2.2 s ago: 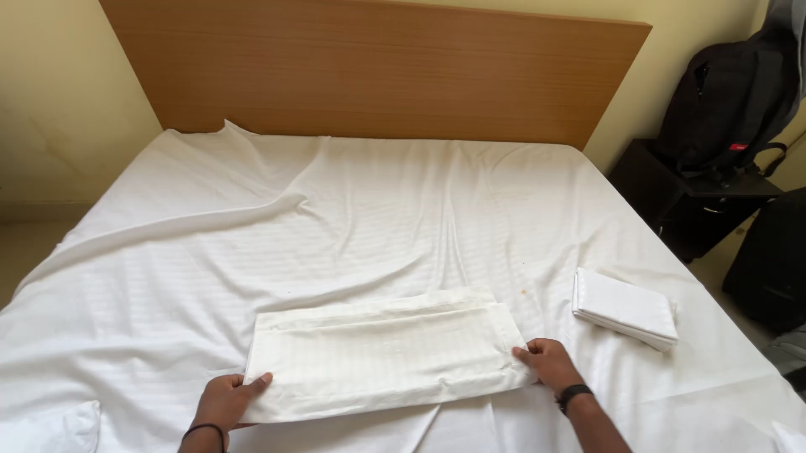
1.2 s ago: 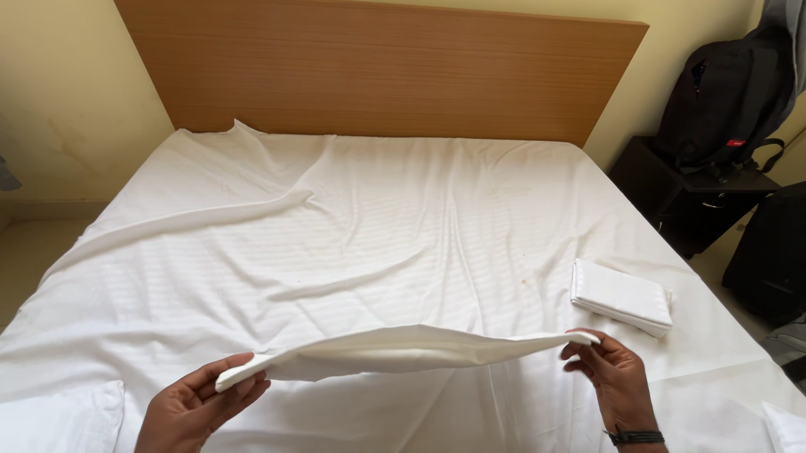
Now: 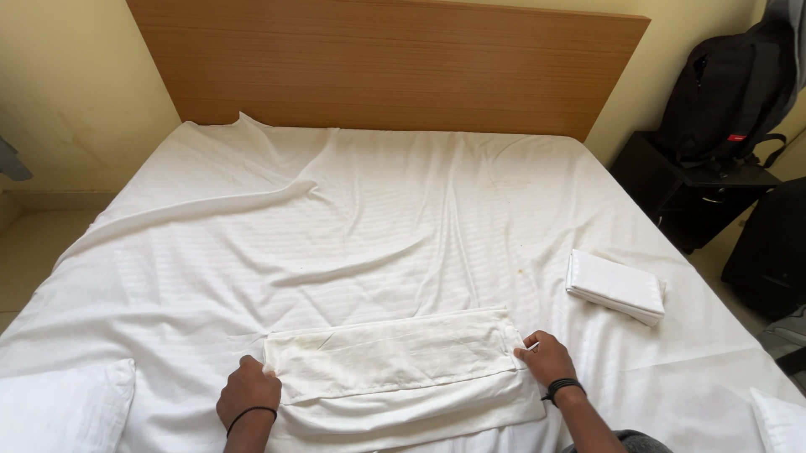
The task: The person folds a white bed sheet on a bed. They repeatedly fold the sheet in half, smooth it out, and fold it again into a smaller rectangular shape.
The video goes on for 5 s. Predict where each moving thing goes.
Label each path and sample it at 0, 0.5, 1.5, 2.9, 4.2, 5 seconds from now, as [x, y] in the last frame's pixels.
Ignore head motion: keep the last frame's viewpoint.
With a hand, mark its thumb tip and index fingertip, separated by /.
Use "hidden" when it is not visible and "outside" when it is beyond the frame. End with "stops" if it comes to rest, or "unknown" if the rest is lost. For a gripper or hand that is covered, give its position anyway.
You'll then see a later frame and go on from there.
left hand: [271, 374]/[256, 375] [368, 388]/[358, 353] [384, 367]/[354, 335] [397, 370]/[372, 339] [338, 341]/[295, 322] [269, 351]/[261, 344]
right hand: [516, 350]/[527, 349] [351, 393]/[369, 354] [427, 389]/[426, 378] [403, 362]/[430, 328] [465, 329]/[503, 308] [507, 320]/[512, 306]

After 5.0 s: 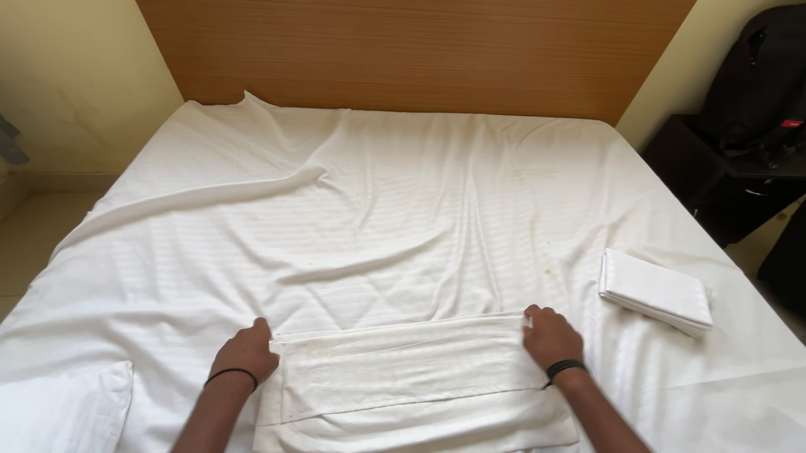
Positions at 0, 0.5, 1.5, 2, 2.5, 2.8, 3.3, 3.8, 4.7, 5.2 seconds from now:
white striped pillowcase sheet: [409, 386] [407, 375] [402, 367] [406, 367] [416, 374] [407, 381] [402, 387] [408, 384] [407, 381] [408, 371]
left hand: [270, 352]/[262, 343] [286, 341]/[272, 340] [276, 324]/[274, 326] [275, 327]/[270, 325] [307, 326]/[299, 320] [279, 386]/[250, 383] [274, 391]/[251, 387] [270, 390]/[251, 389] [266, 383]/[250, 389] [266, 370]/[264, 366]
right hand: [528, 325]/[534, 309] [524, 324]/[531, 321] [524, 304]/[527, 301] [527, 312]/[531, 301] [529, 318]/[553, 338] [542, 364]/[562, 370] [538, 363]/[553, 369] [540, 362]/[551, 371] [544, 368]/[548, 371] [548, 356]/[549, 355]

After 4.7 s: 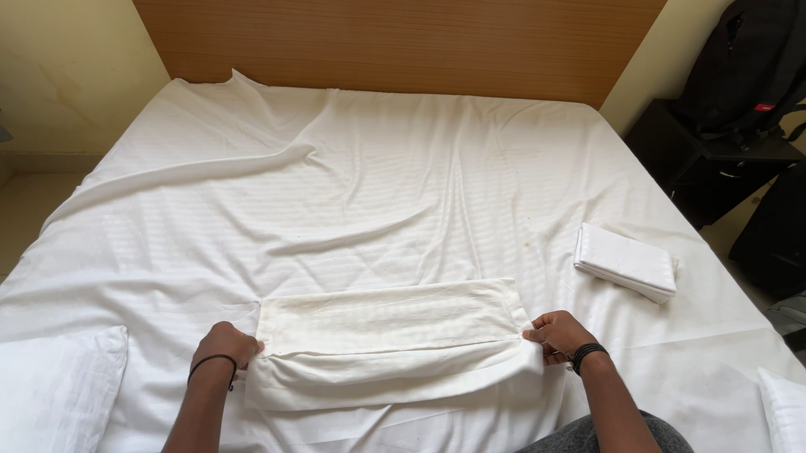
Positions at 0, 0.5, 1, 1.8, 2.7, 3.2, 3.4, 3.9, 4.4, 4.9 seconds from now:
left hand: [261, 348]/[246, 354] [261, 335]/[259, 333] [259, 345]/[253, 343] [334, 320]/[323, 293] [331, 318]/[290, 298] [372, 330]/[357, 298] [346, 324]/[318, 299] [375, 331]/[361, 300] [386, 331]/[369, 299] [296, 328]/[266, 320]
right hand: [522, 332]/[526, 335] [525, 321]/[527, 321] [527, 322]/[525, 329] [435, 326]/[450, 297] [452, 313]/[493, 290] [411, 326]/[447, 299] [455, 318]/[505, 305] [445, 321]/[473, 294] [401, 338]/[419, 297] [495, 316]/[512, 306]

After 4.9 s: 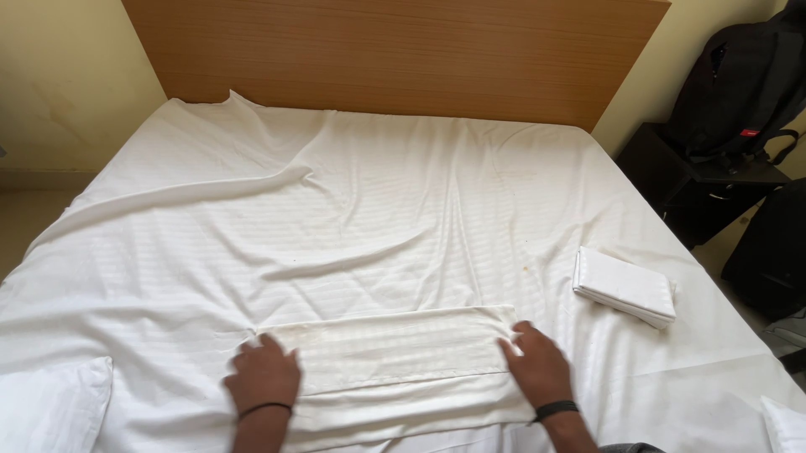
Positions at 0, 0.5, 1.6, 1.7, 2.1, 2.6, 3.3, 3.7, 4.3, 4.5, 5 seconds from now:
white striped pillowcase sheet: [398, 375] [387, 371] [395, 362] [396, 362] [395, 362] [394, 360] [394, 360] [394, 360] [403, 336] [416, 336] [397, 375]
left hand: [296, 355]/[264, 347] [255, 411]/[224, 403] [267, 382]/[255, 403] [256, 382]/[254, 401] [254, 386]/[242, 396] [402, 397]/[387, 357] [277, 378]/[248, 381] [313, 428]/[300, 369] [273, 362]/[276, 350] [267, 348]/[262, 348] [267, 374]/[245, 391]
right hand: [499, 341]/[515, 330] [537, 388]/[547, 375] [527, 343]/[528, 343] [532, 341]/[530, 343] [529, 350]/[531, 352] [400, 395]/[416, 352] [519, 356]/[546, 352] [541, 388]/[517, 337] [525, 342]/[522, 329] [569, 325]/[571, 310] [520, 349]/[532, 345]

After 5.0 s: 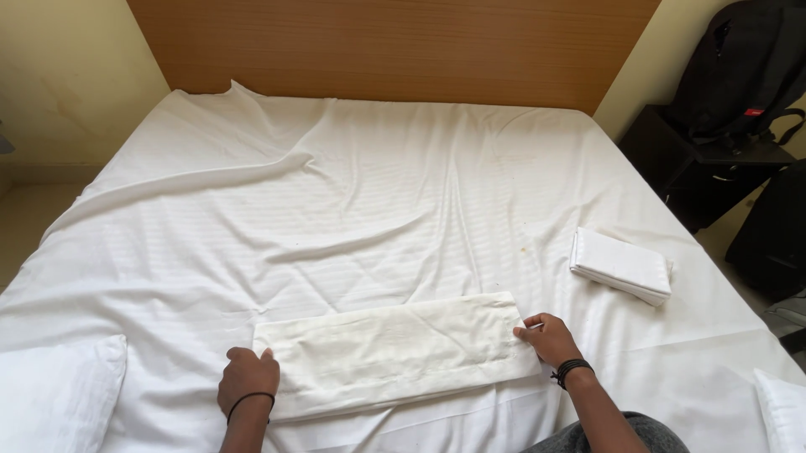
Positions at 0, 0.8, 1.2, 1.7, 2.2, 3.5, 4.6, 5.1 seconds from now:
white striped pillowcase sheet: [394, 355] [385, 362] [385, 362] [385, 362] [385, 362] [379, 357] [399, 362] [408, 332]
left hand: [268, 353]/[247, 370] [389, 356]/[367, 321] [325, 339]/[279, 317] [391, 369]/[380, 327] [240, 376]/[222, 392] [239, 332]/[252, 319] [279, 383]/[268, 371] [244, 294]/[245, 287]
right hand: [514, 329]/[526, 326] [376, 352]/[391, 318] [461, 326]/[497, 299] [391, 364]/[403, 320] [497, 383]/[494, 342] [463, 370]/[480, 341] [570, 356]/[571, 355] [617, 282]/[612, 279]

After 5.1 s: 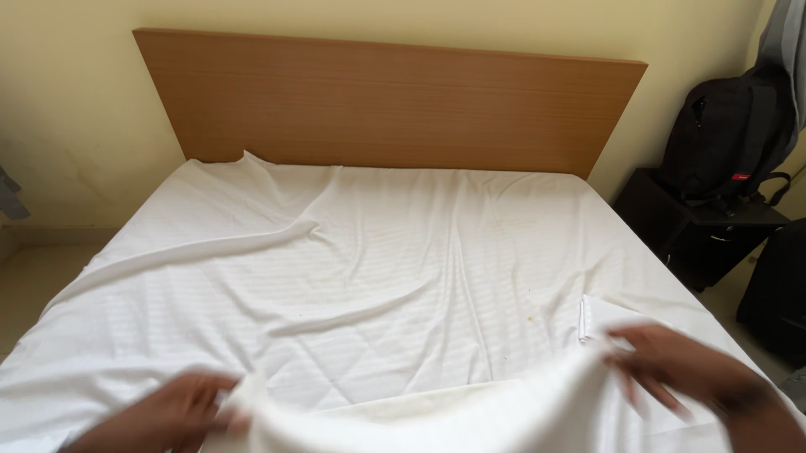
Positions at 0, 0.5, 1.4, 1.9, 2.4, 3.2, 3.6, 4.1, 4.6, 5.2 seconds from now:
white striped pillowcase sheet: [416, 422] [360, 50] [370, 309] [376, 331] [377, 359] [379, 347] stops
right hand: [629, 354]/[623, 351] outside [524, 398]/[527, 402] [549, 449]/[556, 446] outside [423, 439]/[460, 403] [450, 414]/[486, 382] [440, 395]/[465, 359] [395, 414]/[392, 378] [454, 357]/[481, 331]

